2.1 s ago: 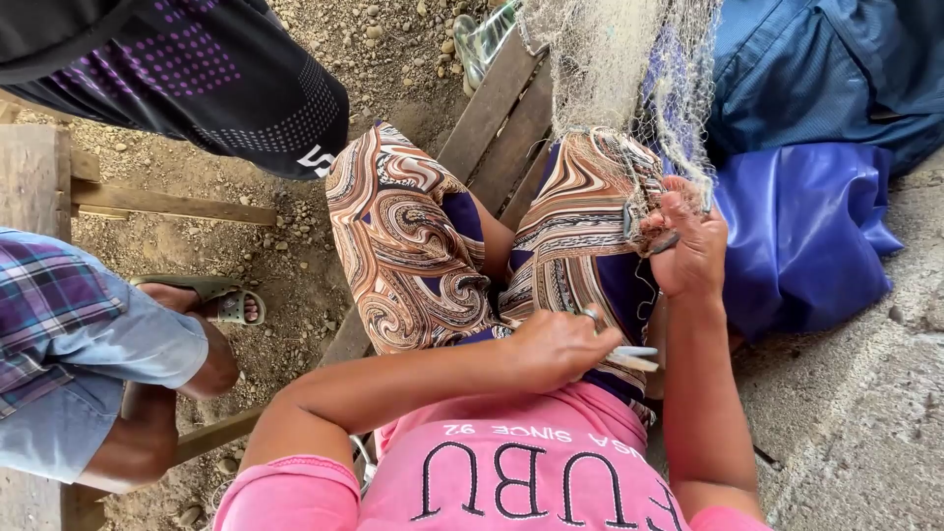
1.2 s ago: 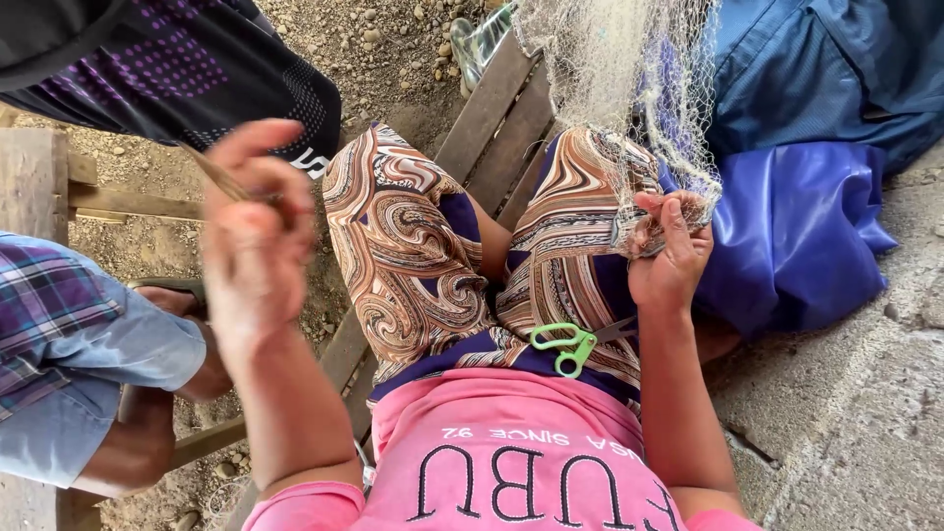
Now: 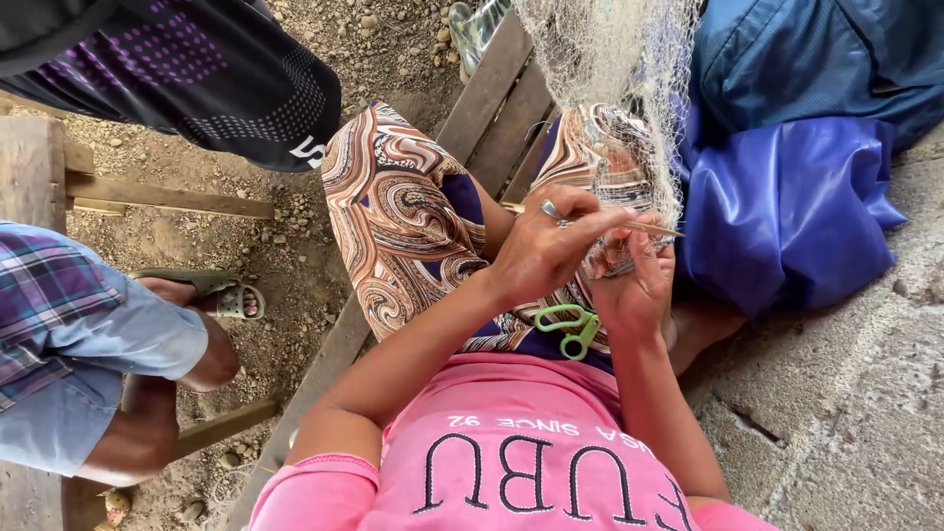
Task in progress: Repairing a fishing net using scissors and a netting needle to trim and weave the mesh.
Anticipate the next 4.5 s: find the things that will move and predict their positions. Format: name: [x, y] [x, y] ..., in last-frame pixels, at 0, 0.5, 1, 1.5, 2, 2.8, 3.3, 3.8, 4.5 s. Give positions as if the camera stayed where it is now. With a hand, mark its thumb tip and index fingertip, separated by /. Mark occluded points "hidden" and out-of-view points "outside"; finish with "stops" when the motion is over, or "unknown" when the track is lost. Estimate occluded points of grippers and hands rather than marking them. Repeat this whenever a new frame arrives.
wooden netting needle: [605, 223] [701, 394] [751, 439] hidden hidden hidden [582, 211] [567, 233] [637, 229]
left hand: [603, 229]/[631, 218] [726, 411]/[739, 436] [743, 415]/[794, 470] [771, 470]/[838, 508] outside outside [574, 223]/[602, 208] [548, 245]/[566, 231] [644, 238]/[661, 223]
right hand: [640, 228]/[641, 226] [622, 240]/[627, 225] [620, 242]/[630, 241] [632, 237]/[638, 239] [646, 209]/[651, 215] [654, 187]/[654, 187] [638, 220]/[638, 239] [619, 237]/[621, 237] [603, 238]/[601, 236]

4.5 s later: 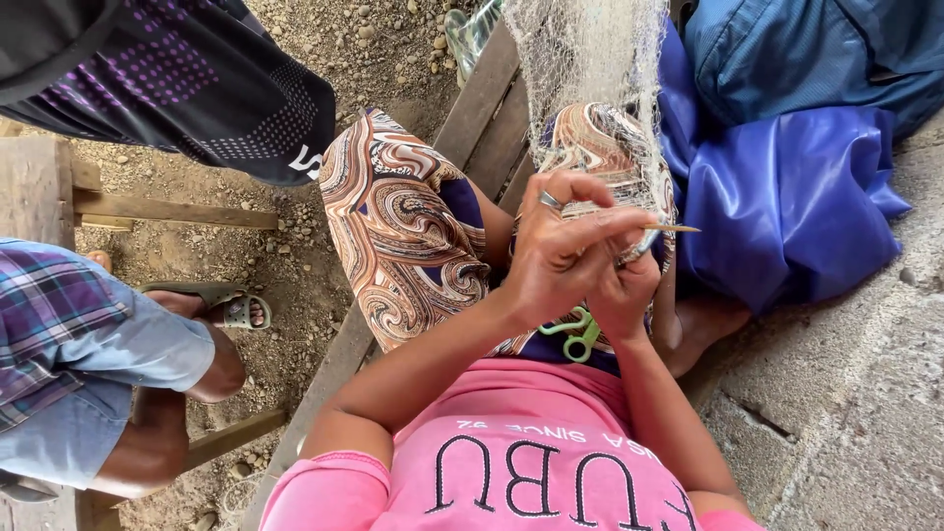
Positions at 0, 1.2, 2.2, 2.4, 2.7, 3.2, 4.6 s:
wooden netting needle: [627, 226] [458, 246] hidden hidden hidden [588, 301] [623, 252]
white mesh fishing net: [596, 91] [579, 96] [588, 105] [589, 113] [590, 118] [603, 125] [595, 108]
left hand: [634, 234]/[650, 219] [443, 260]/[470, 237] [568, 394]/[584, 402] [585, 412]/[591, 418] [606, 419]/[609, 426] [567, 305]/[586, 295] [625, 263]/[628, 254]
right hand: [597, 237]/[596, 235] [573, 238]/[569, 239] [598, 253]/[595, 255] [606, 266]/[599, 266] [615, 277]/[611, 275] [633, 290]/[633, 282] [629, 272]/[629, 280]

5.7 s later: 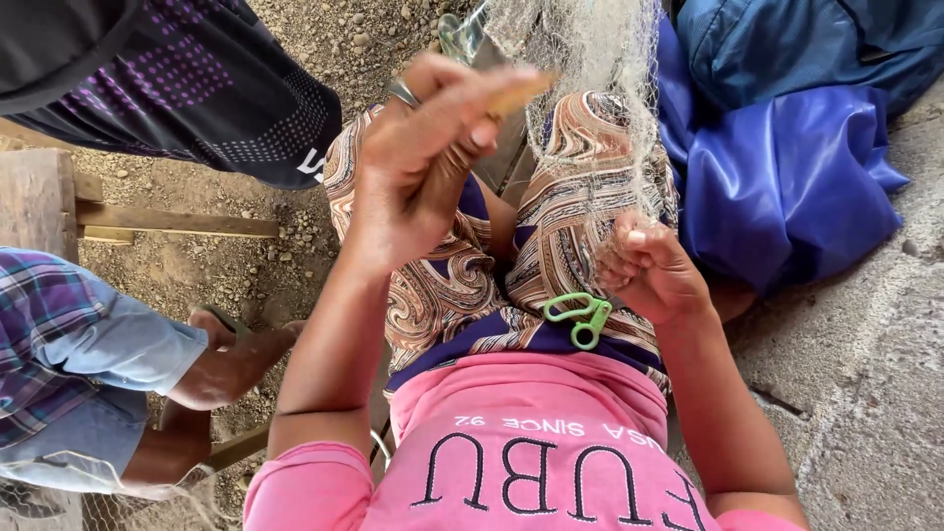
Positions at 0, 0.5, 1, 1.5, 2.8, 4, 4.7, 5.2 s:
wooden netting needle: [504, 100] [537, 179] [558, 230] [567, 230] [560, 234] hidden [521, 281] [569, 334]
left hand: [491, 119]/[521, 73] [445, 222]/[458, 232] [525, 212]/[566, 220] [537, 222]/[575, 224] [534, 246]/[556, 229] [478, 324]/[492, 303] [548, 305]/[561, 287] [594, 324]/[602, 326]
right hand: [624, 244]/[641, 256] [623, 245]/[619, 238] [629, 237]/[623, 231] [623, 238]/[616, 232] [613, 238]/[606, 232] [620, 222]/[618, 212] [580, 239]/[581, 233] [584, 258]/[584, 255]

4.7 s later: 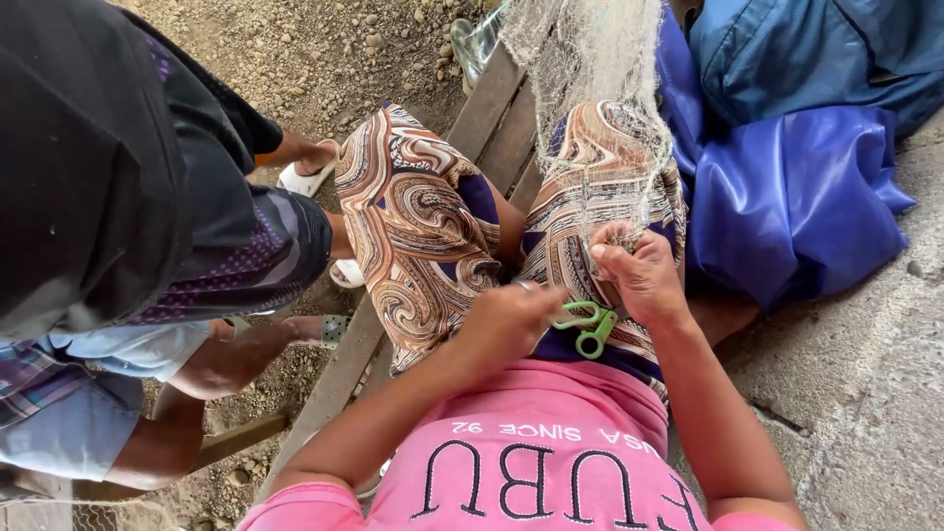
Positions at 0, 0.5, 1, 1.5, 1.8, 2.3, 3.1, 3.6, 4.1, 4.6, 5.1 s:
green-handled scissors: [597, 323] [604, 316] [623, 312] [631, 307] [610, 310] [577, 315] [609, 328] stops
wooden netting needle: [528, 288] [575, 342] [577, 335] [594, 337] [619, 333] [669, 340] [630, 298] [590, 248] [594, 247] [626, 247] [721, 165]
white mesh fishing net: [593, 91] [594, 99] [603, 104] [610, 98] [620, 101] [624, 103] [625, 98] [627, 99] [630, 98] [629, 94] [619, 82]
left hand: [554, 313]/[569, 295] [600, 333]/[608, 336] [608, 322]/[611, 323] [617, 323]/[634, 312] [648, 315]/[658, 307] [688, 311]/[692, 309] [642, 275]/[647, 236] [606, 245]/[631, 237] [612, 246]/[631, 239] [630, 252]/[651, 235] [715, 187]/[720, 190]
right hand: [588, 248]/[590, 242] [592, 267]/[593, 265] [613, 264]/[618, 252] [637, 249]/[633, 239] [642, 251]/[653, 234] [661, 246]/[662, 241] [689, 241]/[674, 247] [687, 238]/[672, 240] [691, 242]/[679, 244] [693, 244]/[675, 244] [675, 243]/[658, 247]

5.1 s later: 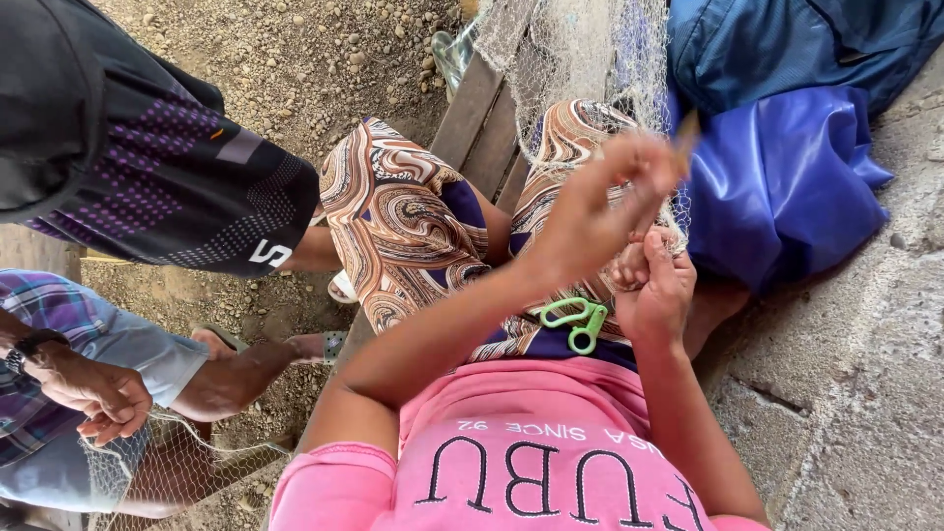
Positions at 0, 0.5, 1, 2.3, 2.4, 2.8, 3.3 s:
wooden netting needle: [676, 155] [656, 103] [635, 46] [626, 252] [626, 261] [582, 246] [582, 246]
white mesh fishing net: [584, 83] [619, 85] [631, 121] [600, 89] stops
left hand: [672, 176]/[678, 179] [542, 165]/[567, 104] [620, 130]/[627, 125] [655, 307]/[656, 231] [631, 276]/[619, 227] [609, 248]/[613, 243] [609, 245]/[603, 247]
right hand: [653, 235]/[637, 240] [650, 240]/[644, 243] [631, 243]/[640, 244] [684, 231]/[670, 234] [686, 229]/[670, 234] [682, 228]/[667, 229] [678, 229]/[664, 229]

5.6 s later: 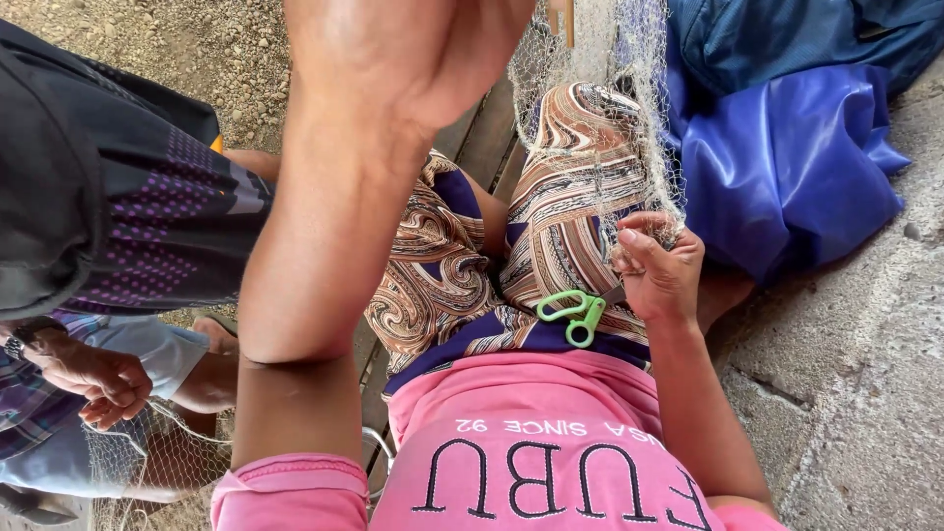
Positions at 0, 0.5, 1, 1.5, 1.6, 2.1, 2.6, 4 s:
wooden netting needle: hidden hidden [605, 208] [614, 206] [639, 203] [835, 429] [628, 357] [677, 413]
white mesh fishing net: [599, 91] [600, 86] [606, 78] [599, 73] [594, 73] [600, 67] [599, 65] [587, 73]
right hand: [621, 233]/[625, 226] [645, 222]/[648, 222] [682, 214]/[665, 212] [671, 217]/[655, 215] [664, 220]/[650, 219] [678, 206]/[665, 209] [677, 202]/[664, 201] [638, 242]/[625, 240]

